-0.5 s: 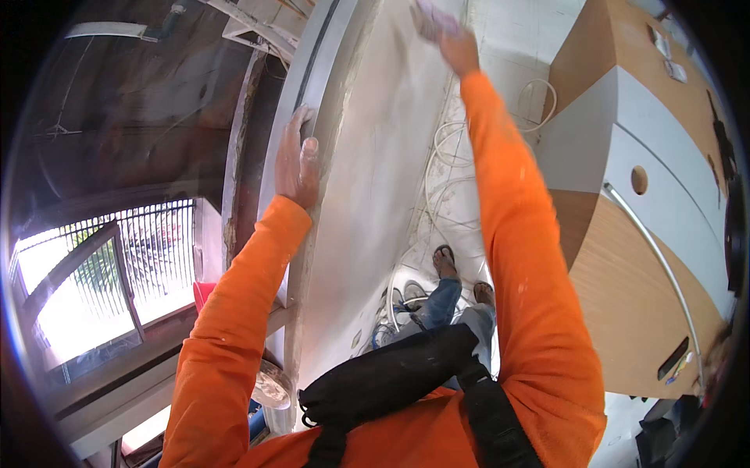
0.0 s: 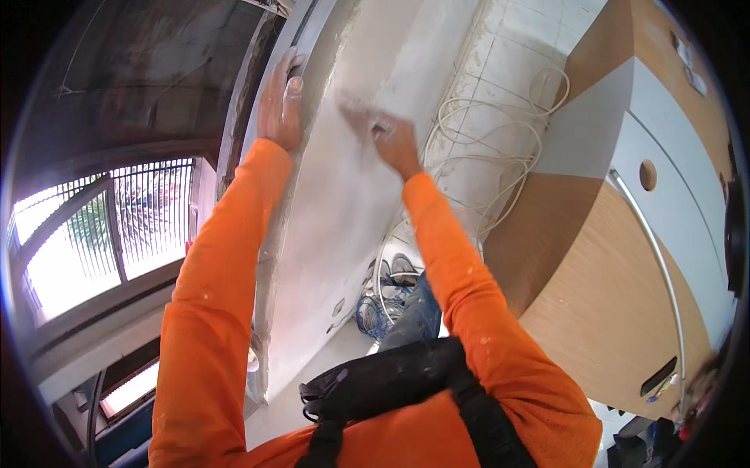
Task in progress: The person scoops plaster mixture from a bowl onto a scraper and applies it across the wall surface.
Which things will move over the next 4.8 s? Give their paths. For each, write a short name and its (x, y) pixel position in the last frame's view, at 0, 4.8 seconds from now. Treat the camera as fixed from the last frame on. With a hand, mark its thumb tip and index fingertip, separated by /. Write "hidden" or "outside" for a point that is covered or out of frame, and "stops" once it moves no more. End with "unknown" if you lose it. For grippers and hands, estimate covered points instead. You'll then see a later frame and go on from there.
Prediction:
pink plastic scraper: (361, 117) (325, 219)
right hand: (383, 124)/(374, 108) (324, 244)/(326, 228)

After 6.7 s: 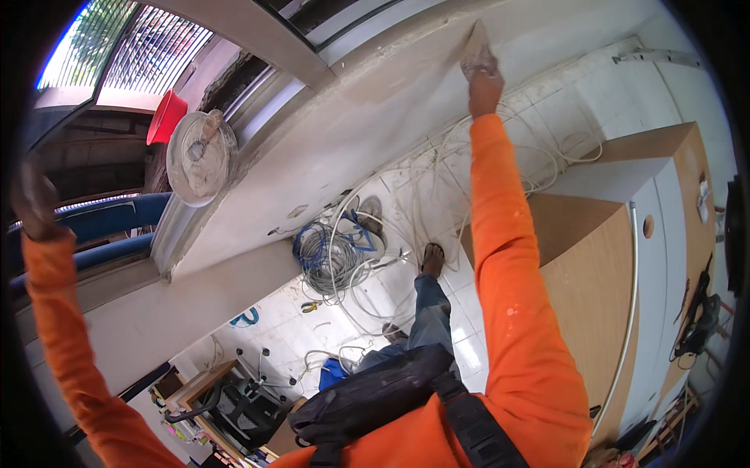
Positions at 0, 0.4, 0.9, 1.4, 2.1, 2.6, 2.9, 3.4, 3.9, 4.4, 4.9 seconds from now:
pink plastic scraper: (478, 51) (399, 122) (409, 111) (404, 106) (356, 144) (495, 57) (374, 145) (475, 55) (319, 187) (317, 190) (342, 146)
left hand: (58, 184)/(51, 134) (144, 184)/(141, 175) (155, 188)/(158, 185) (167, 190)/(165, 178) (165, 190)/(163, 179) (164, 191)/(160, 177) (167, 184)/(165, 172) (171, 180)/(172, 167) (168, 174)/(172, 164) stops
right hand: (476, 69)/(481, 53) (397, 135)/(393, 110) (420, 113)/(412, 92) (418, 110)/(412, 102) (351, 161)/(358, 145) (497, 67)/(498, 62) (370, 159)/(368, 140) (475, 70)/(476, 60) (323, 200)/(313, 180) (316, 200)/(316, 182) (336, 162)/(338, 153)

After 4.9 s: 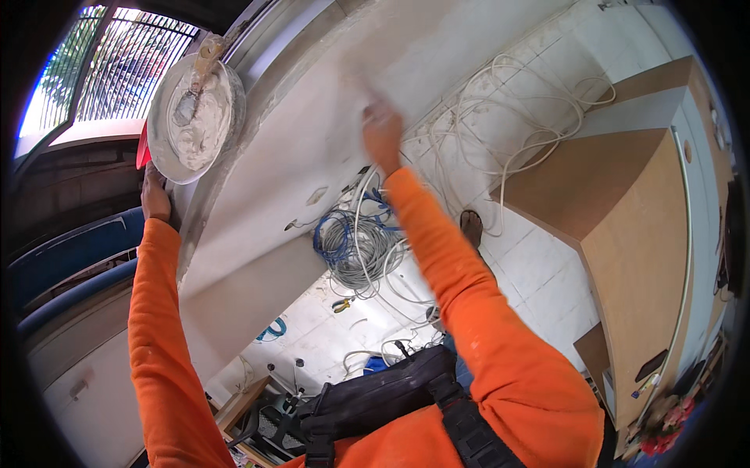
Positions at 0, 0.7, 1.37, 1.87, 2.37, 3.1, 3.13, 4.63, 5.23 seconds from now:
pink plastic scraper: (369, 94) (323, 146) (348, 137) (414, 25) outside outside outside (456, 39) (371, 132)
right hand: (365, 113)/(365, 103) (329, 165)/(327, 150) (353, 152)/(343, 124) (408, 53)/(407, 39) (471, 23)/(476, 3) outside outside (454, 61)/(458, 45) (358, 157)/(370, 135)

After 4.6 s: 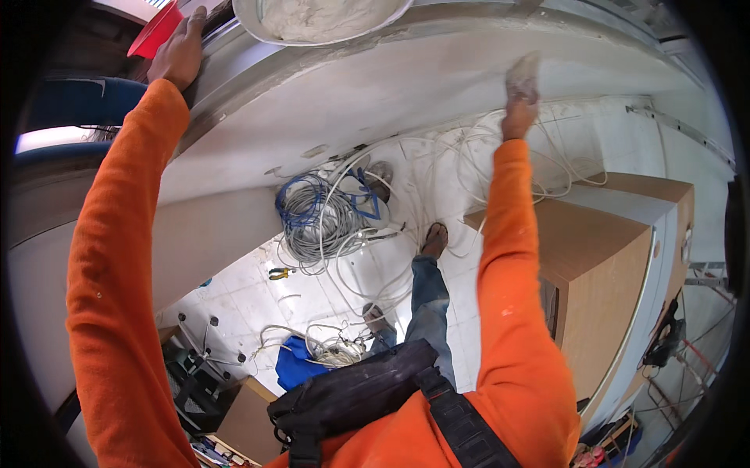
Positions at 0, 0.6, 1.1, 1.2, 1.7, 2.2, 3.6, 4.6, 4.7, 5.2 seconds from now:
pink plastic scraper: (523, 80) (428, 115) (329, 152) (431, 112) (315, 138) (378, 119) (334, 155) (420, 95) (363, 111) (524, 86)
right hand: (512, 95)/(520, 84) (406, 132)/(423, 118) (325, 163)/(338, 137) (403, 133)/(416, 118) (332, 161)/(332, 135) (376, 138)/(388, 107) (333, 168)/(340, 146) (412, 120)/(419, 99) (351, 141)/(352, 121) (516, 96)/(528, 89)

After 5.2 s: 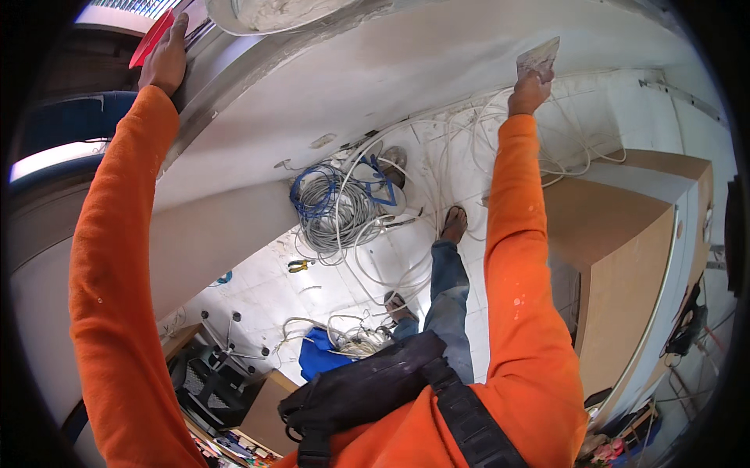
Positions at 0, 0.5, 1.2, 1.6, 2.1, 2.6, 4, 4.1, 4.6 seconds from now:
pink plastic scraper: (538, 58) (328, 122) (513, 45) (365, 148) (272, 115) (279, 110) (220, 142) (219, 122) (247, 35)
bowl of plaster: (281, 9) (281, 9) (281, 9) (281, 9) (281, 9) (281, 9) (281, 9) (281, 9) outside
right hand: (530, 70)/(542, 61) (353, 134)/(356, 108) (500, 65)/(508, 46) (362, 158)/(360, 137) (262, 154)/(266, 115) (281, 147)/(277, 111) outside outside outside

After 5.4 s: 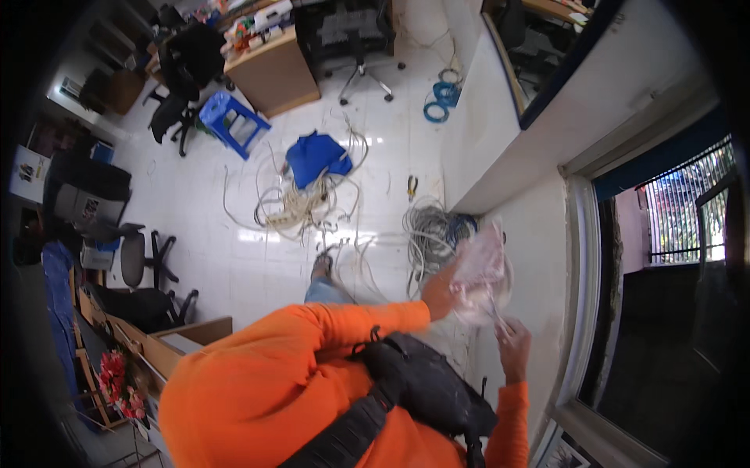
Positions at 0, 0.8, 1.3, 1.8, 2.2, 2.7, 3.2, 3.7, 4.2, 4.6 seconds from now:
pink plastic scraper: (478, 262) (279, 161) (254, 133) (262, 169) (194, 232) (206, 152) (268, 125) (309, 138) (317, 142) (305, 128)
bowl of plaster: (483, 292) (299, 186) (274, 186) (213, 226) (164, 270) (173, 215) (273, 196) (318, 212) (331, 215) (305, 206)
wooden-handled putty knife: (498, 318) (298, 205) (283, 182) (276, 195) (230, 255) (236, 229) (213, 210) (283, 187) (296, 220) (309, 215)
left hand: (461, 288)/(468, 250) (273, 191)/(270, 159) (247, 154)/(262, 157) (235, 178)/(245, 196) (180, 226)/(180, 242) (190, 158)/(195, 178) (262, 150)/(271, 164) (295, 157)/(309, 167) (305, 162)/(315, 173) (292, 145)/(299, 164)
right hand: (499, 327)/(500, 321) (307, 215)/(315, 211) (298, 202)/(307, 194) (297, 223)/(305, 202) (251, 270)/(254, 258) (249, 258)/(258, 248) (227, 231)/(237, 222) (298, 204)/(304, 200) (320, 231)/(324, 227) (333, 232)/(338, 223)

